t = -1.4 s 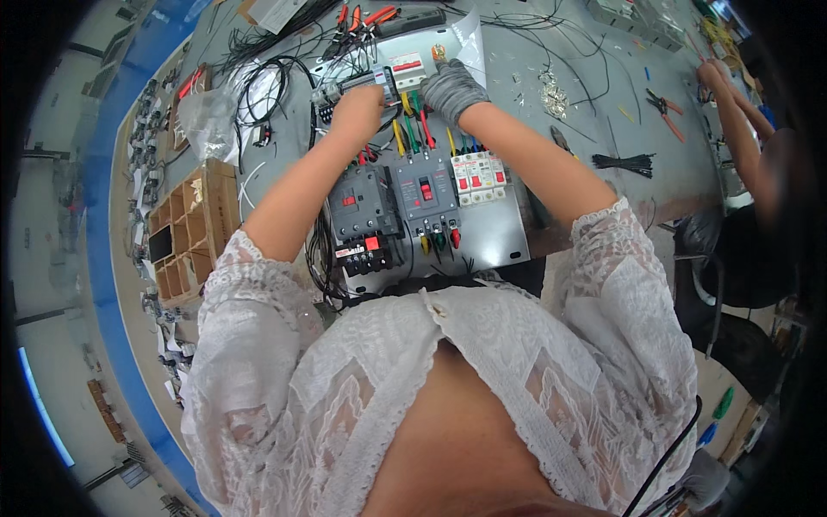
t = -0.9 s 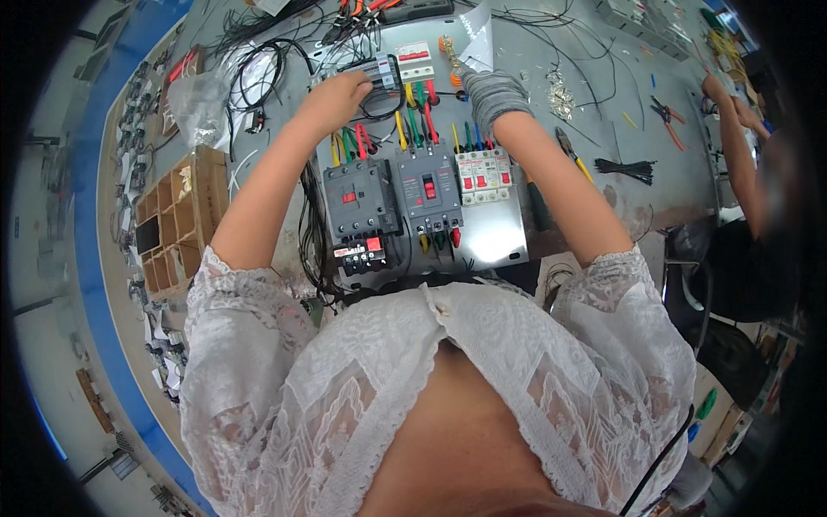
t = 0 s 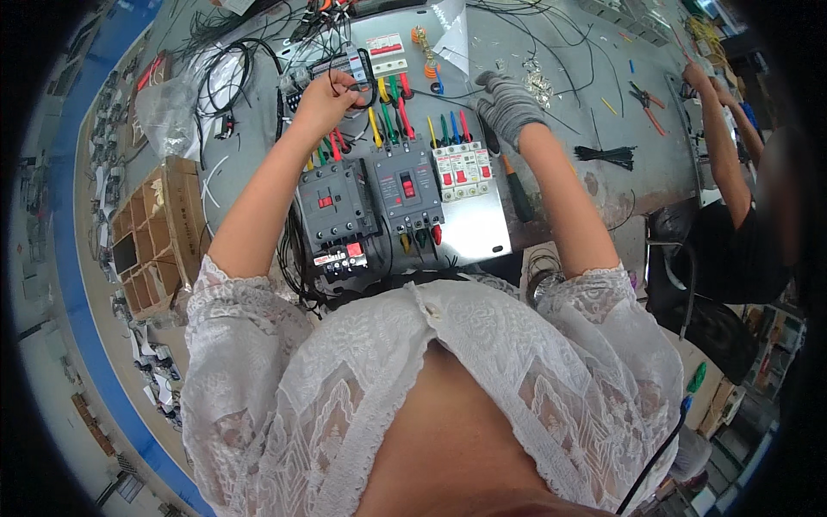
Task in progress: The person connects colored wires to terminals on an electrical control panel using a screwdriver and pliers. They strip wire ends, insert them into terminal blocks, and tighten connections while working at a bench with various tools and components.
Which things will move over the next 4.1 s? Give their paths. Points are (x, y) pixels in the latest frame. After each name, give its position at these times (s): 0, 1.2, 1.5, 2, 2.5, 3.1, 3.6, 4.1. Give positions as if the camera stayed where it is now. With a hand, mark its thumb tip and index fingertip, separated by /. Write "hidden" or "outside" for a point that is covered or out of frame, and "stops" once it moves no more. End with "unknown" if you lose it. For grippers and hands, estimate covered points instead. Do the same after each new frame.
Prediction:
long thin black wire: (448, 101) (464, 110) (434, 95) (437, 85) (449, 77) (450, 103) (432, 88) (441, 87)
left hand: (355, 94)/(352, 85) (357, 88)/(352, 77) (359, 84)/(355, 76) (362, 87)/(357, 80) (372, 92)/(364, 82) (377, 90)/(372, 86) stops
right hand: (479, 98)/(485, 90) (517, 125)/(527, 112) (455, 104)/(466, 95) (470, 85)/(468, 77) (503, 65)/(489, 50) (466, 88)/(473, 67) (439, 70)/(448, 66) (473, 83)/(477, 75)

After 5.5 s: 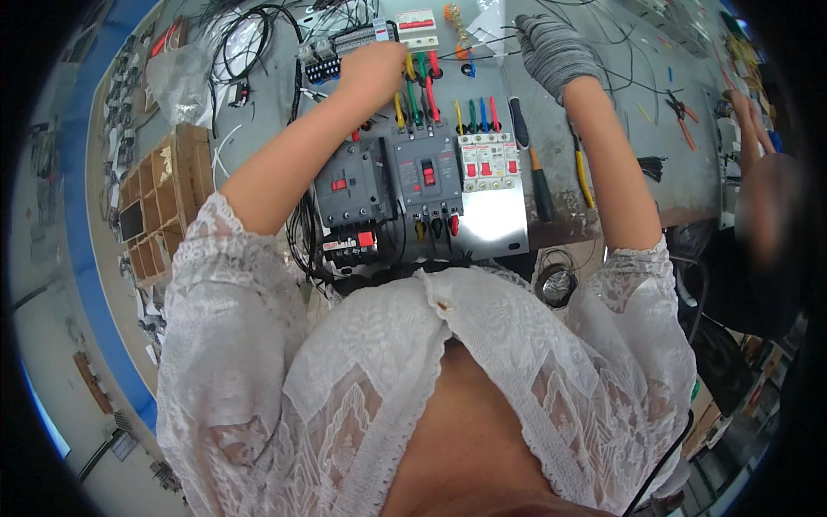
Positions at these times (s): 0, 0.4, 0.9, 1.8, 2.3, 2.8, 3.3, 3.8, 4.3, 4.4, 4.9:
long thin black wire: (478, 47) (481, 46) (456, 65) (449, 68) (451, 65) (449, 64) (455, 61) (455, 67) (456, 73) stops
black wire with white sleeve: hidden hidden hidden hidden (393, 63) (380, 63) (381, 64) (380, 64) (385, 58) (376, 58) (391, 60)
left hand: (396, 67)/(394, 63) (394, 74)/(404, 65) (396, 77)/(410, 64) (391, 60)/(396, 53) (378, 58)/(382, 47) (391, 99)/(398, 74) (393, 101)/(406, 70) (386, 112)/(406, 69) (380, 79)/(386, 68) (374, 69)/(376, 60) (375, 60)/(375, 61)
right hand: (523, 32)/(523, 21) (526, 35)/(525, 23) (492, 55)/(494, 47) (473, 49)/(463, 34) (470, 64)/(461, 55) (467, 61)/(462, 49) (467, 62)/(469, 56) (461, 54)/(460, 45) (479, 80)/(474, 71) (477, 78)/(472, 68) (477, 73)/(473, 65)

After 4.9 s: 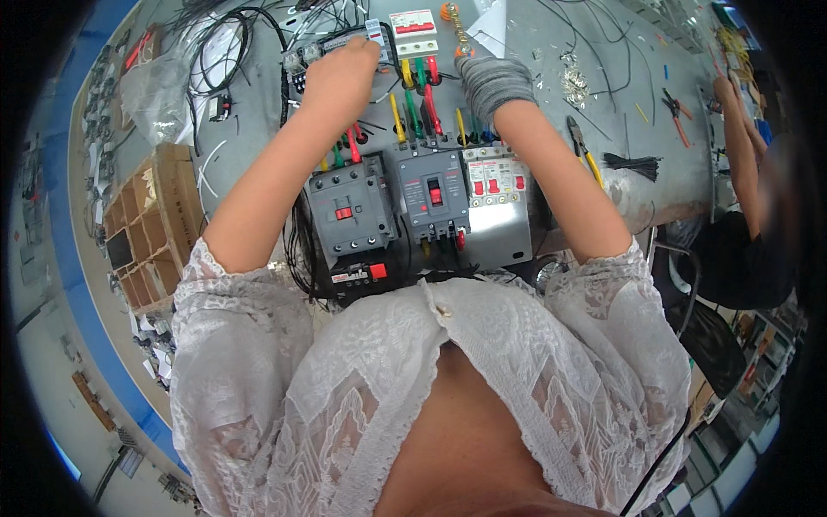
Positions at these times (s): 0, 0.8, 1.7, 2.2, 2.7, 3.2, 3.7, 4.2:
black wire with white sleeve: (382, 66) (384, 74) (396, 79) (393, 81) (390, 82) (388, 82) (393, 81) hidden
left hand: (366, 66)/(365, 67) (374, 78)/(370, 71) (392, 77)/(388, 76) (384, 77)/(389, 70) (383, 69)/(380, 68) (389, 82)/(379, 74) (391, 83)/(394, 73) (404, 79)/(407, 74)
right hand: (472, 75)/(468, 66) (455, 60)/(475, 64) (451, 72)/(473, 73) (454, 65)/(464, 60) (429, 72)/(410, 57) stops

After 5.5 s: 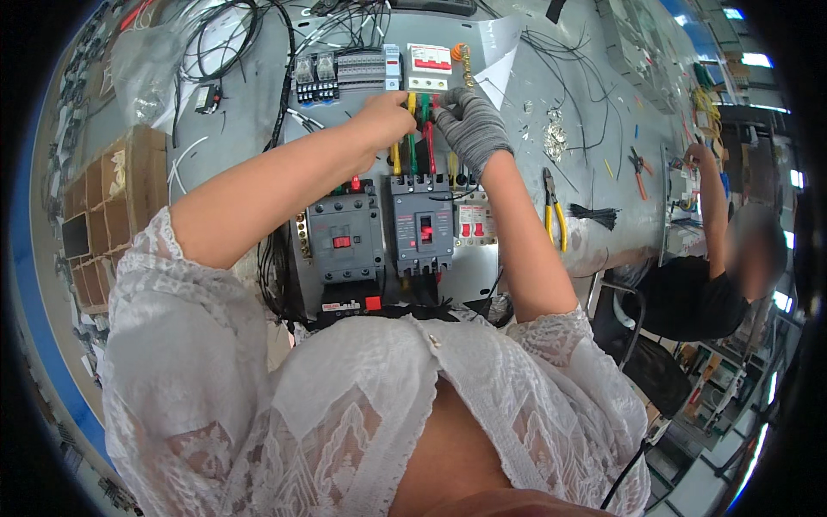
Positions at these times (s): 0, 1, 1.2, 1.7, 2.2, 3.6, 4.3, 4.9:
black wire with white sleeve: hidden (418, 113) (416, 110) hidden hidden hidden hidden (408, 86)
left hand: (412, 124)/(420, 112) (409, 125)/(423, 110) (408, 118)/(419, 107) (410, 121)/(428, 111) (411, 118)/(425, 115) (412, 92)/(423, 85) (415, 86)/(431, 79) (372, 97)/(389, 86)
right hand: (440, 113)/(445, 103) (434, 108)/(420, 108) (431, 103)/(422, 108) (422, 113)/(431, 111) (419, 116)/(432, 109) (418, 97)/(426, 84) (411, 99)/(420, 84) (427, 100)/(427, 98)

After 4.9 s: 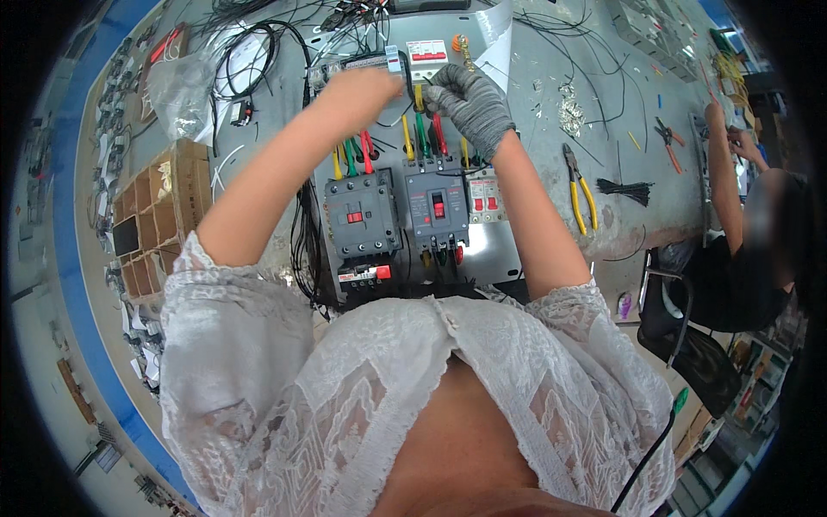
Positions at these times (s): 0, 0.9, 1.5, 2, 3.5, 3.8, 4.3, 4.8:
black wire with white sleeve: (413, 80) (405, 85) (407, 88) (398, 88) (420, 86) (409, 85) stops
left hand: (382, 94)/(397, 83) (392, 76)/(392, 88) (401, 92)/(398, 98) (381, 90)/(389, 80) (396, 114)/(412, 100) (399, 109)/(409, 99) (406, 89)/(425, 34) (409, 92)/(423, 39)
right hand: (431, 90)/(433, 88) (426, 80)/(425, 82) (425, 81)/(427, 87) (436, 111)/(442, 98) (493, 83)/(498, 78) (503, 107)/(507, 102) (503, 91)/(490, 73) (464, 90)/(463, 81)

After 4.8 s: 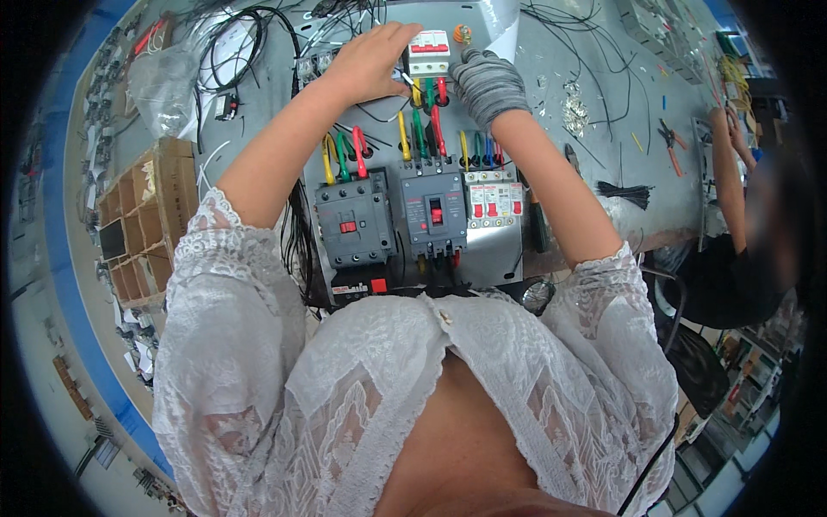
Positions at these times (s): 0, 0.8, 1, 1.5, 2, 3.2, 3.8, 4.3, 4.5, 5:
black wire with white sleeve: (406, 79) (406, 79) (406, 79) (406, 79) (406, 79) (406, 79) (406, 79) (404, 99) stops
left hand: (403, 83)/(420, 28) (407, 80)/(418, 27) (412, 80)/(418, 28) (385, 82)/(394, 26) (368, 75)/(387, 15) (340, 87)/(345, 41) (355, 75)/(365, 42) (390, 111)/(397, 103) (393, 112)/(394, 111) (378, 119)/(369, 114)
right hand: (463, 83)/(462, 73) (475, 101)/(471, 90) (479, 95)/(476, 83) (467, 93)/(466, 85) (460, 99)/(459, 90) (403, 41)/(399, 43) (396, 49)/(394, 50) (473, 90)/(472, 79) (465, 101)/(465, 93) (471, 100)/(464, 93)

